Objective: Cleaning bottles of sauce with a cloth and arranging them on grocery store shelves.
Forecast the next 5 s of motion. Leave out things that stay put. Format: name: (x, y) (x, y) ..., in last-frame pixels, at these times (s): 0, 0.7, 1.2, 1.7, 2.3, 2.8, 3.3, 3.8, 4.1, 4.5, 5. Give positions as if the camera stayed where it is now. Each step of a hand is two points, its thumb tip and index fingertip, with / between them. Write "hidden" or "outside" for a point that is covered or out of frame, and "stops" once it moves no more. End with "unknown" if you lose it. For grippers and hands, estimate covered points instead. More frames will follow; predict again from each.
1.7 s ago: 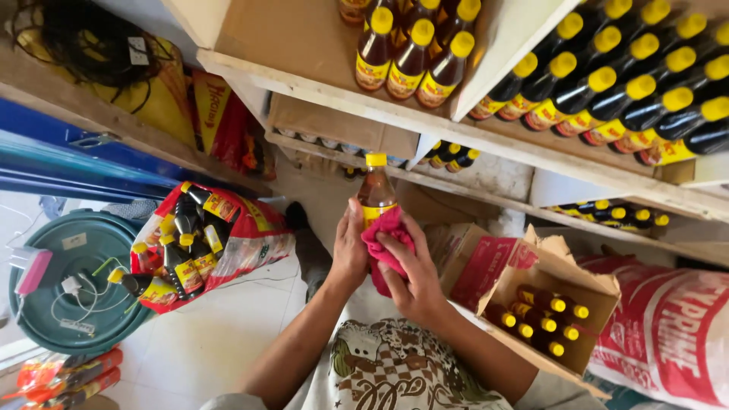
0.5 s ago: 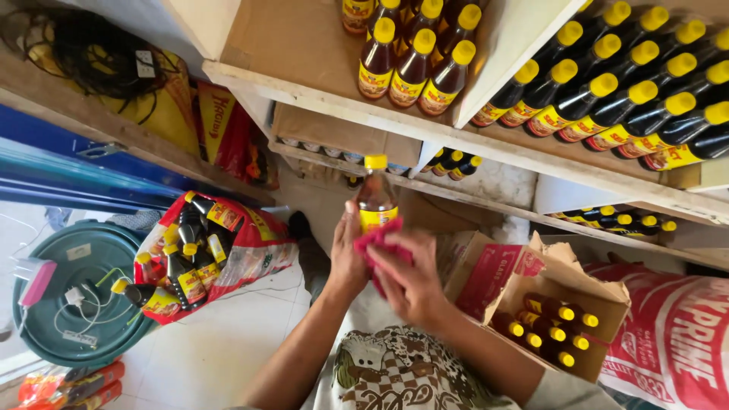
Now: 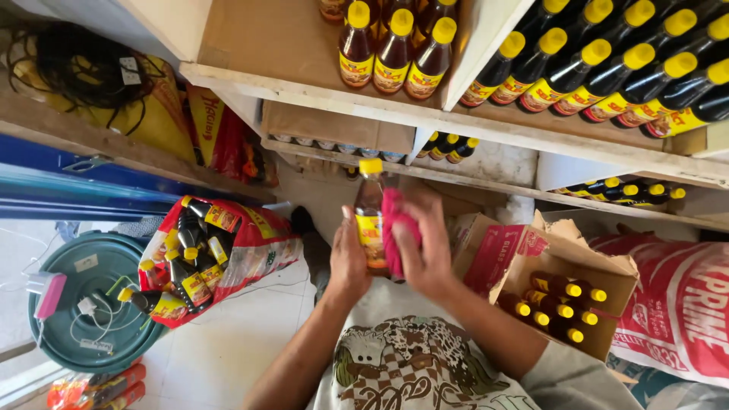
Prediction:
amber sauce bottle with yellow cap: (374, 219) (377, 214) (382, 217) (388, 230) (387, 234) (384, 233) (368, 224) (367, 229) (382, 235) (366, 229) (366, 229)
pink cloth: (399, 231) (379, 242) (382, 239) (405, 220) (407, 204) (407, 214) (388, 257) (395, 251) (402, 224) (390, 259) (396, 217)
left hand: (345, 211)/(371, 211) (349, 214)/(377, 216) (361, 217)/(375, 199) (364, 220)/(382, 202) (367, 224)/(386, 219) (359, 224)/(371, 212) (342, 219)/(375, 215) (346, 222)/(379, 219) (358, 227)/(373, 217) (338, 221)/(369, 217) (335, 225)/(370, 210)
right hand: (400, 223)/(400, 203) (382, 254)/(374, 239) (385, 250)/(381, 235) (402, 217)/(399, 199) (405, 191)/(403, 179) (404, 205)/(406, 191) (384, 253)/(384, 239) (395, 241)/(397, 230) (397, 218)/(400, 207) (388, 250)/(390, 236) (396, 208)/(400, 201)

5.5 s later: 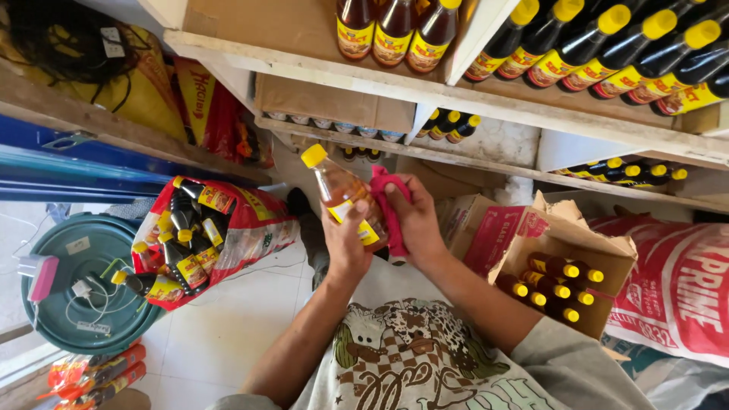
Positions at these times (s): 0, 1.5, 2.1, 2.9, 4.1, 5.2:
amber sauce bottle with yellow cap: (346, 200) (344, 211) (349, 207) (346, 214) (353, 220) (383, 223)
pink cloth: (391, 208) (388, 212) (392, 218) (421, 200) (397, 224) (401, 211)
left hand: (364, 204)/(347, 183) (361, 207)/(338, 182) (370, 212)/(346, 179) (370, 217)/(354, 199) (379, 224)/(362, 195) (396, 252)/(347, 197)
right hand: (390, 188)/(385, 186) (383, 184)/(370, 178) (395, 184)/(381, 172) (425, 194)/(426, 180) (410, 206)/(381, 205) (394, 205)/(396, 182)

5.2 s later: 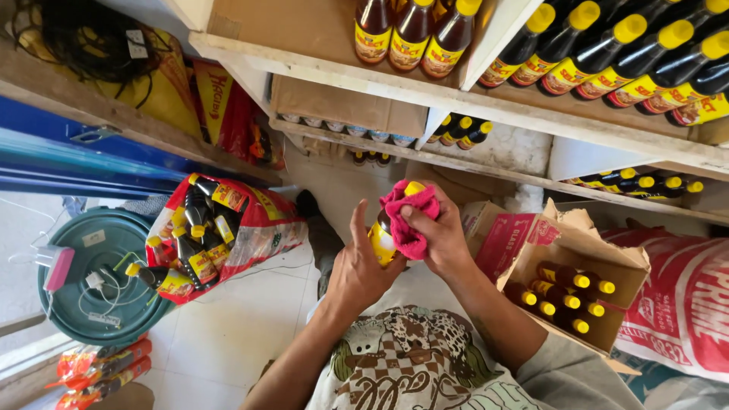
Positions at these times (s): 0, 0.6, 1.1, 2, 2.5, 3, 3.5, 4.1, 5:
amber sauce bottle with yellow cap: (392, 228) (401, 255) (403, 257) (401, 245) (400, 262) (397, 251) (397, 258) (392, 240) (385, 232)
pink cloth: (410, 216) (427, 214) (432, 216) (427, 215) (432, 221) (441, 216) (430, 218) (392, 248) (409, 266)
left hand: (404, 257)/(357, 201) (398, 279)/(418, 250) (407, 284)/(398, 217) (415, 282)/(402, 222) (390, 285)/(419, 258) (396, 280)/(402, 218) (405, 288)/(383, 214) (403, 264)/(383, 223) (400, 271)/(376, 214)
right hand: (404, 210)/(406, 188) (426, 220)/(411, 184) (426, 220)/(414, 181) (421, 222)/(409, 185) (435, 225)/(409, 191) (431, 208)/(421, 190) (426, 214)/(424, 188) (382, 259)/(373, 234) (395, 272)/(395, 241)

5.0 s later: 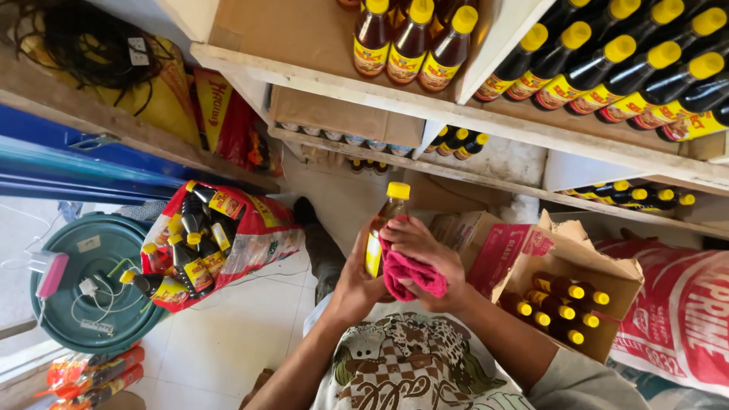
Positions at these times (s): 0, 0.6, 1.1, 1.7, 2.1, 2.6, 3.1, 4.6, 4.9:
amber sauce bottle with yellow cap: (386, 237) (382, 228) (379, 222) (381, 218) (377, 219) (392, 227) (397, 232) (383, 218) (388, 218)
pink cloth: (410, 271) (391, 267) (388, 284) (390, 266) (402, 233) (418, 198) (422, 187) (409, 224) (415, 200)
left hand: (400, 276)/(377, 219) (357, 233)/(370, 207) (347, 228)/(374, 219) (352, 222)/(379, 210) (359, 218)/(376, 196) (372, 221)/(383, 196) (379, 224)/(393, 203) (363, 211)/(381, 199) (364, 210)/(387, 193)
right hand: (396, 277)/(396, 246) (373, 291)/(370, 256) (368, 308)/(358, 280) (370, 283)/(365, 253) (391, 243)/(395, 209) (405, 205)/(414, 178) (410, 195)/(419, 168) (395, 234)/(399, 208) (404, 211)/(422, 176)

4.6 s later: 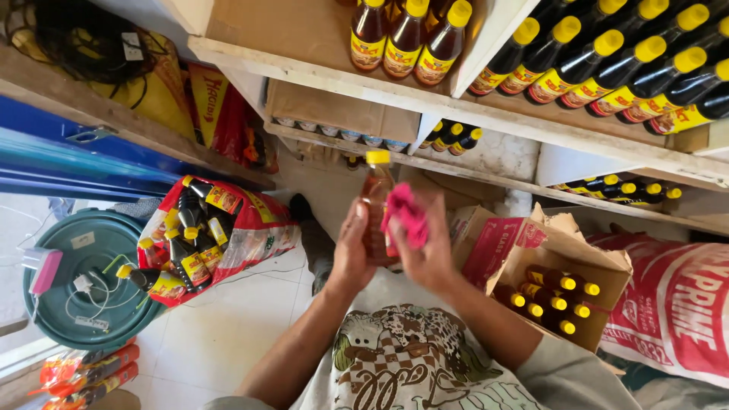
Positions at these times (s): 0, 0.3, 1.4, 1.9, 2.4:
amber sauce bottle with yellow cap: (379, 211) (385, 211) (403, 214) (397, 199) (387, 216)
pink cloth: (406, 216) (411, 191) (442, 174) (438, 208) (422, 238)
left hand: (359, 204)/(377, 192) (360, 202)/(382, 186) (382, 204)/(402, 191) (384, 199)/(400, 181) (397, 226)/(390, 195)
right hand: (391, 227)/(395, 201) (400, 203)/(417, 168) (428, 181)/(437, 159) (427, 208)/(428, 188) (425, 221)/(411, 219)

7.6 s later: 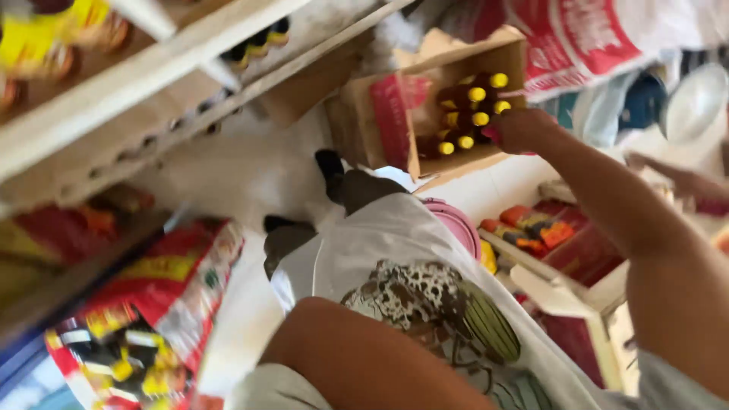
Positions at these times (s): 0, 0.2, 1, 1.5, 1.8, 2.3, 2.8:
pink cloth: (492, 134) (484, 157) (503, 111) (472, 80) (444, 101) (335, 125) (307, 152)
amber sauce bottle with yellow cap: (431, 147) (431, 147) (433, 100) (443, 110) (397, 142) (335, 193) (332, 183)
right hand: (495, 151)/(495, 140) (459, 157)/(469, 142) (465, 103)/(482, 82) (472, 106)/(478, 77) (438, 129)/(441, 99) (326, 137)/(312, 110) (314, 178)/(291, 127)

